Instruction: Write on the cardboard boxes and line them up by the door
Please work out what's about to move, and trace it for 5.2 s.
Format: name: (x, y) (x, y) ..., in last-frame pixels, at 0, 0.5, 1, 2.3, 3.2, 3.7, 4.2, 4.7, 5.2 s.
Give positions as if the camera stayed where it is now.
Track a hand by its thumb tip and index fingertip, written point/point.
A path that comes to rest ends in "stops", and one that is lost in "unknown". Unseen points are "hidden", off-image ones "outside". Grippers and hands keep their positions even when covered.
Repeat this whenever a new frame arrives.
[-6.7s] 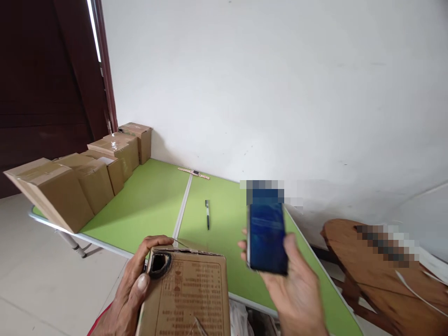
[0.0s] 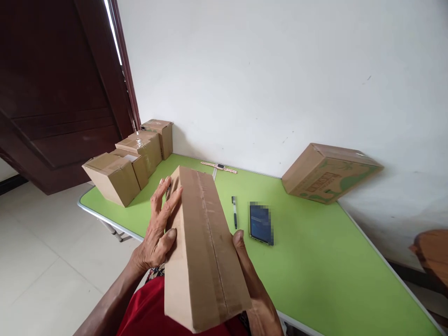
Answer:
narrow cardboard box with round hole and white label: (203, 247) (201, 250) (198, 280) (203, 277) (206, 247) (203, 252) (206, 257) (206, 264) (204, 274)
black and gray pen: (234, 212) (234, 212) (234, 212) (234, 212) (236, 208) (241, 187) (244, 215) (292, 244) (258, 237)
left hand: (177, 229)/(180, 187) (165, 212)/(183, 194) (217, 260)/(215, 222) (208, 228)/(213, 213) (199, 218)/(204, 215) (204, 230)/(204, 210) (208, 231)/(206, 212) (209, 234)/(209, 212) (210, 242)/(209, 208)

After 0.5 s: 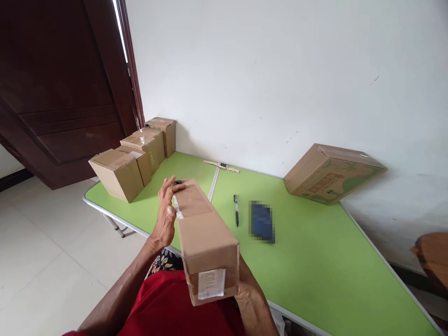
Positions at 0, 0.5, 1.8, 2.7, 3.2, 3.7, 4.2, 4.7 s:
narrow cardboard box with round hole and white label: (205, 243) (201, 272) (206, 268) (209, 241) (206, 246) (210, 250) (209, 257) (208, 266)
black and gray pen: (236, 210) (236, 210) (236, 210) (238, 206) (244, 184) (249, 210) (296, 236) (261, 230)
left hand: (171, 205)/(188, 189) (221, 252)/(218, 217) (212, 222)/(217, 208) (202, 213)/(208, 211) (208, 225)/(207, 206) (211, 226)/(210, 207) (213, 229)/(212, 207) (213, 236)/(213, 204)

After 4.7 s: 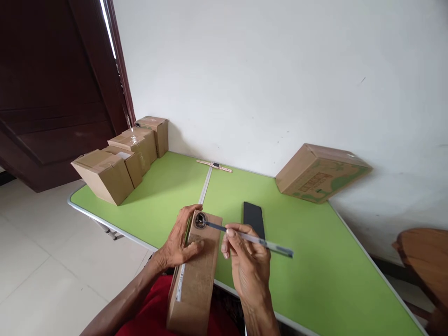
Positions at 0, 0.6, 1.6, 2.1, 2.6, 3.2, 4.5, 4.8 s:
narrow cardboard box with round hole and white label: (195, 274) (193, 275) (189, 267) (191, 263) (185, 261) (196, 253) hidden (183, 258)
smartphone with blue lock screen: (253, 222) (253, 222) (253, 222) (253, 222) (253, 222) (253, 215) (205, 250) (237, 240)
black and gray pen: (249, 238) (238, 232) (217, 216) stops
left hand: (202, 241)/(202, 208) (200, 240)/(202, 209) (194, 232)/(191, 206) (174, 239)/(185, 215) (172, 237)/(177, 222) (185, 243)/(181, 220) unknown
right hand: (230, 228)/(227, 228) (220, 223)/(218, 229) (221, 214)/(211, 210) (214, 225)/(208, 211) unknown

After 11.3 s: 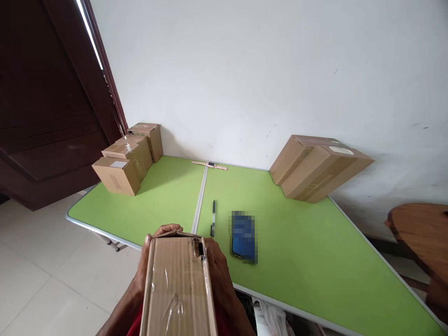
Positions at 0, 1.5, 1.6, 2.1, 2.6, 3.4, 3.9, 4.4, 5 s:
taped cardboard box with torn corner: (179, 287) (183, 307) (183, 308) (181, 313) (177, 317) (181, 324) (184, 321) (185, 313) (180, 275)
black and gray pen: (214, 218) (269, 302) (267, 301) (231, 301) (227, 307) (283, 302) (245, 314) (220, 227) (213, 204)
right hand: (206, 241)/(193, 246) (248, 287)/(237, 275) (250, 290)/(239, 273) (205, 273)/(209, 278) (201, 284)/(205, 285) (254, 278)/(240, 264) (230, 293)/(217, 286) unknown

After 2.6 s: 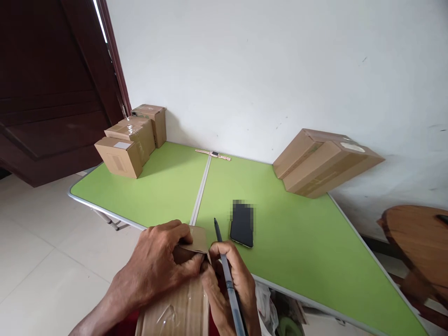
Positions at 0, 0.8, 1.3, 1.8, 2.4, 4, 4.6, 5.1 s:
taped cardboard box with torn corner: (176, 289) (178, 290) (178, 291) (180, 284) (180, 249) (179, 273) (173, 275) (179, 270)
smartphone with blue lock screen: (242, 224) (242, 224) (242, 224) (242, 224) (242, 224) hidden hidden (264, 226)
black and gray pen: (230, 283) (286, 278) (250, 287) (222, 211) (215, 192) (211, 194) stops
left hand: (193, 254)/(189, 254) (189, 268)/(194, 244) (190, 264)/(194, 241) (188, 264)/(193, 242) (172, 243)/(177, 225) (176, 245)/(183, 233) stops
right hand: (204, 261)/(208, 263) (259, 258)/(245, 245) (236, 270)/(224, 263) unknown

